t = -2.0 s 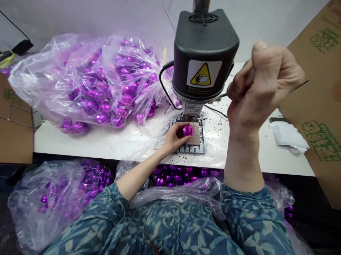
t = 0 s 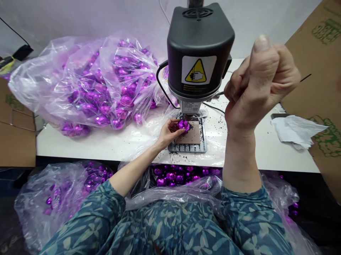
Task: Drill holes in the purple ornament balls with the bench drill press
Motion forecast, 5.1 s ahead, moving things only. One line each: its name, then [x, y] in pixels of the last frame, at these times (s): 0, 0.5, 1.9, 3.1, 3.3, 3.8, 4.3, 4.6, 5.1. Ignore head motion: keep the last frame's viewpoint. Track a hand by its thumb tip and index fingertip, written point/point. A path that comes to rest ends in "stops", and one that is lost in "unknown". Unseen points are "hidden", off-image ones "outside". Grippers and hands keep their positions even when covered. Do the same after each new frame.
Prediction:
drill press feed lever: [221, 94] [220, 94] [218, 98] [219, 87] [219, 87] [218, 89] [219, 91] stops
purple ornament ball: hidden hidden hidden hidden hidden [171, 127] [179, 126] [184, 126] [188, 129]
left hand: [186, 129]/[180, 122] [190, 135]/[186, 124] [191, 134]/[187, 124] [157, 105]/[161, 102] [158, 107]/[160, 102] [165, 120]/[170, 122] [181, 127]/[177, 119] [186, 131]/[181, 120] [190, 137]/[187, 124]
right hand: [276, 36]/[248, 85] [264, 38]/[245, 86] [247, 81]/[240, 117] [262, 2]/[245, 66] [270, 11]/[244, 68] [275, 25]/[246, 69] [267, 32]/[247, 71] [276, 31]/[246, 74] [277, 33]/[246, 74]

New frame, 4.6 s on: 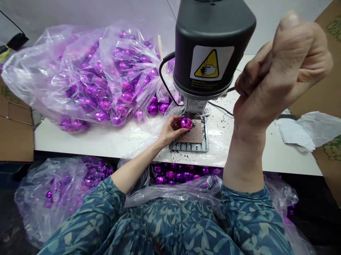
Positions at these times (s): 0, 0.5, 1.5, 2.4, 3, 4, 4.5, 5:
drill press feed lever: [232, 89] [231, 90] [227, 100] [230, 91] [227, 89] [231, 93] stops
purple ornament ball: [186, 124] [190, 128] [190, 128] [186, 131] hidden hidden hidden hidden
purple ornament ball: [164, 108] [164, 108] [164, 108] [164, 108] [164, 108] [178, 127] [183, 129] [184, 125]
left hand: [189, 130]/[183, 119] [192, 135]/[189, 122] [194, 134]/[189, 123] [191, 137]/[185, 128] [164, 119]/[166, 114] [174, 122]/[179, 119] [183, 135]/[180, 123] [184, 126]/[179, 120]

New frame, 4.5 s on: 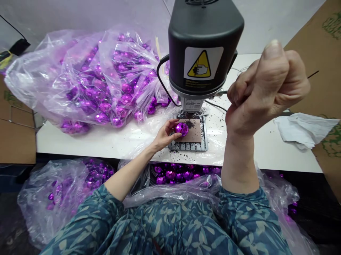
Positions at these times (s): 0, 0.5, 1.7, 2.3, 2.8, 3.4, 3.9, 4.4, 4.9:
drill press feed lever: [224, 92] [226, 93] [227, 88] [228, 89] [223, 95] [221, 101] [222, 99] [222, 88] [222, 88]
purple ornament ball: [182, 129] [183, 124] [186, 125] [188, 128] [188, 128] [188, 128] [189, 127] [181, 130] [174, 136]
left hand: [182, 134]/[178, 123] [183, 125]/[178, 120] [185, 125]/[184, 117] [191, 133]/[187, 121] [192, 134]/[187, 122] [192, 134]/[187, 122] [192, 134]/[187, 122] [185, 136]/[179, 126] [179, 144]/[170, 135]
right hand: [302, 42]/[256, 92] [286, 38]/[252, 95] unknown

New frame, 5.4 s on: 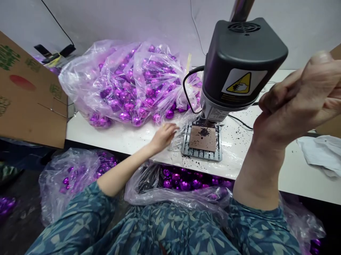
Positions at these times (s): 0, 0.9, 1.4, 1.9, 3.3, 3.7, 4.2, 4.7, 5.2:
drill press feed lever: [256, 103] [259, 107] [261, 109] [260, 111] [256, 106] [256, 106] [256, 104] [258, 106] [256, 108]
purple ornament ball: [169, 114] [195, 133] [202, 134] [205, 137] [200, 137] [184, 176] hidden hidden hidden
purple ornament ball: [182, 108] [182, 108] [182, 108] [182, 108] [182, 108] [182, 108] [183, 106] [180, 111] [195, 133]
left hand: [174, 134]/[181, 130] [196, 133]/[195, 125] [204, 141]/[200, 128] [206, 143]/[204, 130] [203, 144]/[198, 132] [183, 185]/[190, 182] [181, 112]/[185, 108] [184, 111]/[180, 106] [194, 129]/[193, 128]
right hand: [323, 56]/[292, 103] outside/[288, 99] outside/[293, 102] outside/[287, 115] [323, 49]/[292, 93] [323, 55]/[292, 103] [321, 56]/[294, 104] [320, 63]/[289, 102] [323, 61]/[292, 102]

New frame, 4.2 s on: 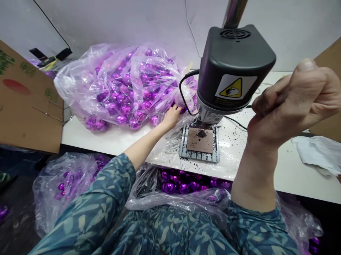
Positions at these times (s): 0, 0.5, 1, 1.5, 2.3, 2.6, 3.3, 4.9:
drill press feed lever: [249, 107] [250, 109] [249, 110] [252, 112] [247, 115] [245, 116] [242, 121] [250, 105]
purple ornament ball: [180, 108] [177, 113] [193, 135] [199, 137] [203, 137] [203, 138] [202, 138] hidden
left hand: [178, 114]/[182, 109] [180, 113]/[177, 108] [191, 130]/[190, 129] [201, 140]/[196, 131] [204, 144]/[201, 132] [204, 143]/[200, 133] [204, 143]/[200, 132] [178, 112]/[178, 108]
right hand: [306, 61]/[283, 106] [305, 68]/[279, 105] [308, 66]/[282, 105] [337, 74]/[280, 109] [288, 107]/[270, 137] [273, 124]/[266, 143] [253, 135]/[254, 151] [308, 59]/[283, 105]

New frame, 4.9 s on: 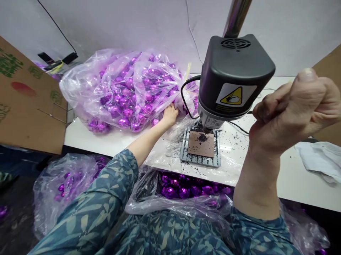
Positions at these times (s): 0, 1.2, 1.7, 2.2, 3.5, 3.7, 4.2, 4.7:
drill press feed lever: [250, 113] [252, 119] [251, 119] [247, 122] [248, 117] stops
purple ornament ball: hidden [197, 139] [202, 142] [202, 142] [194, 150] hidden hidden hidden
purple ornament ball: hidden [178, 116] [178, 116] [178, 116] [178, 116] [178, 116] [176, 112] [185, 133]
left hand: [179, 115]/[179, 112] [199, 144]/[196, 132] [204, 149]/[202, 136] [204, 149]/[202, 136] [197, 160]/[199, 150] [186, 196]/[194, 191] [179, 120]/[183, 114] [183, 127]/[184, 124]
right hand: [306, 71]/[283, 113] [334, 89]/[283, 115] [325, 87]/[282, 117] [290, 117]/[273, 143] [300, 81]/[282, 119] [300, 81]/[282, 120] [299, 83]/[283, 119] [315, 80]/[283, 119]

